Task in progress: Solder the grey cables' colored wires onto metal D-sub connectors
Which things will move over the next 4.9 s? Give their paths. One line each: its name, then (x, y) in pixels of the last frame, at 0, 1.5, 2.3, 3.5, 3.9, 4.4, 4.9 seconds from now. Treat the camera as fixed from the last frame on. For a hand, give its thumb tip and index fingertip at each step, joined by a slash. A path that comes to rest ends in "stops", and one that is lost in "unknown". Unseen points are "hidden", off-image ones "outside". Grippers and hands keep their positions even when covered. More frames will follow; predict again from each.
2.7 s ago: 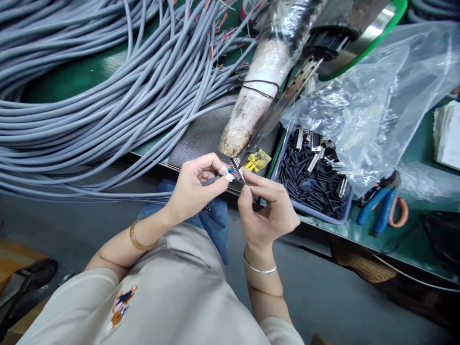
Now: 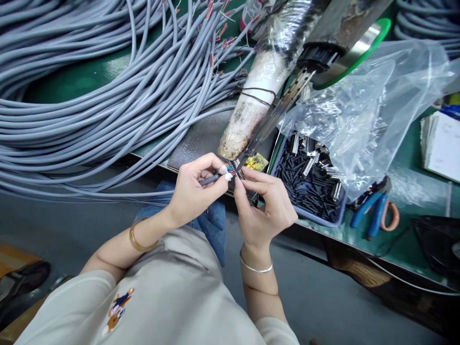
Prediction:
grey cable with metal D-sub connector: (229, 170) (228, 174) (229, 187) (230, 170) (231, 170) (230, 172) (223, 224)
strand of solder wire: hidden (272, 155) (287, 176) (276, 145) (275, 144) (276, 140) hidden
left hand: (232, 178)/(223, 180) (237, 179)/(223, 177) (230, 193)/(220, 190) (231, 175)/(226, 177) (232, 174)/(227, 177) (232, 178)/(228, 181) (219, 228)/(218, 226)
right hand: (236, 178)/(238, 184) (240, 186)/(241, 190) (303, 235)/(288, 214) (238, 185)/(240, 190) stops

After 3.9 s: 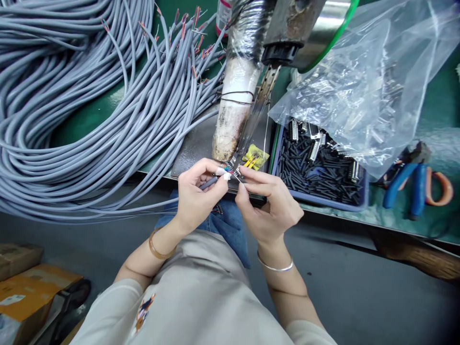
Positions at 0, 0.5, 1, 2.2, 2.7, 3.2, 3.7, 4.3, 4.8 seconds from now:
grey cable with metal D-sub connector: (229, 172) (228, 174) (235, 225) (234, 208) (227, 216) (227, 203) (228, 196) (225, 185) (227, 175)
strand of solder wire: (265, 139) (266, 135) hidden (248, 180) (247, 181) (245, 173) (245, 181) (248, 171) (253, 157)
left hand: (230, 176)/(226, 179) (231, 179)/(227, 182) (231, 229)/(230, 228) (237, 213)/(230, 208) (230, 225)/(230, 206) (230, 212)/(225, 209) (235, 210)/(229, 208) (228, 192)/(221, 191) (227, 179)/(227, 182)

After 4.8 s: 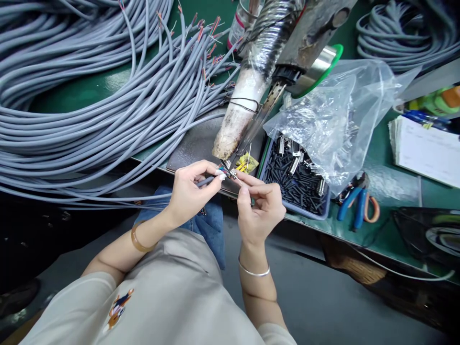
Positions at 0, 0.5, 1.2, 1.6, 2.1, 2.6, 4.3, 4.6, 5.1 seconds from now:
grey cable with metal D-sub connector: (223, 172) (223, 171) (223, 171) (223, 172) (223, 172) (223, 172) (214, 228) (191, 219) (191, 219)
strand of solder wire: (249, 159) (248, 155) (247, 155) (248, 155) (248, 155) (249, 155) hidden hidden (302, 202)
left hand: (222, 177)/(222, 179) (223, 173)/(222, 176) (225, 173)/(223, 176) (223, 176)/(223, 178) (223, 175)/(222, 177) (222, 176)/(222, 177) (212, 235)/(217, 229) unknown
right hand: (239, 187)/(244, 193) (237, 181)/(239, 185) (233, 178)/(234, 179) stops

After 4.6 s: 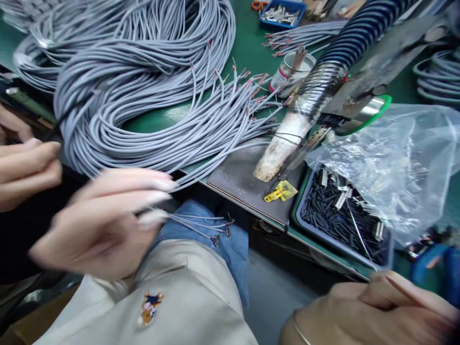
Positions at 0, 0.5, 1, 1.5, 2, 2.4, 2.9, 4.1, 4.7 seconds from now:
strand of solder wire: hidden (356, 237) (350, 237) (310, 206) (305, 183) (303, 190) (298, 183) (300, 181) (296, 197)
thin black cable: hidden hidden (211, 196) (269, 237) (262, 228) (263, 214) (265, 202) (266, 197) (230, 242)

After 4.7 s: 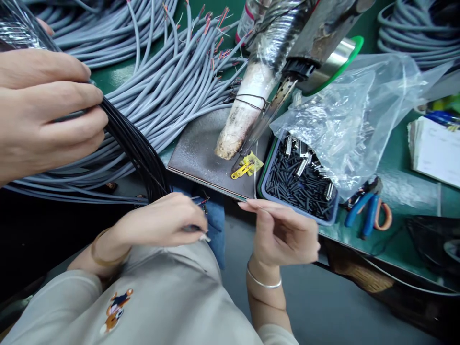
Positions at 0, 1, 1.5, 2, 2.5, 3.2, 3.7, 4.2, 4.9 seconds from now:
strand of solder wire: (256, 172) (309, 226) (323, 223) (334, 231) (250, 162) (256, 164) stops
grey cable with bare colored wires: hidden (163, 132) (20, 97) (207, 194) (213, 197) (213, 196) (216, 202) (213, 192) (216, 196)
left hand: (202, 234)/(204, 243) (169, 134)/(174, 133) (13, 64)/(54, 99) (225, 199)/(229, 196) (225, 200)/(222, 197) (226, 198)/(225, 199) (219, 203)/(220, 208) (232, 203)/(214, 194) (236, 208)/(217, 199)
right hand: (254, 208)/(260, 208) (316, 252)/(358, 249) (350, 256)/(343, 243) (297, 211)/(305, 197) (227, 196)/(226, 189) (233, 197)/(230, 199) (227, 200)/(221, 203) (233, 192)/(232, 191) (232, 193)/(230, 195)

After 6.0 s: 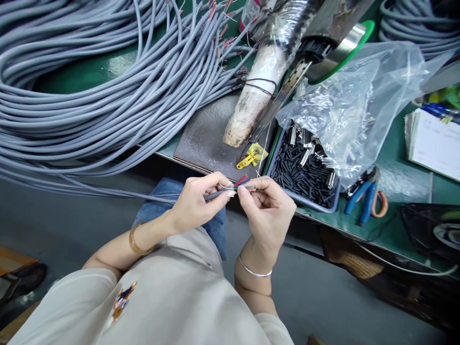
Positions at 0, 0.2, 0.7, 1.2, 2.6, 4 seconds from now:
left hand: (236, 194)/(231, 193) (243, 195)/(227, 188) (233, 198)/(229, 193) (233, 202)/(229, 198) (216, 201)/(226, 200) (231, 193)/(228, 195)
right hand: (239, 185)/(239, 191) (236, 185)/(237, 191) (237, 185)/(237, 183) (238, 187)/(234, 187) (229, 204)/(228, 204) (229, 190)/(230, 195)

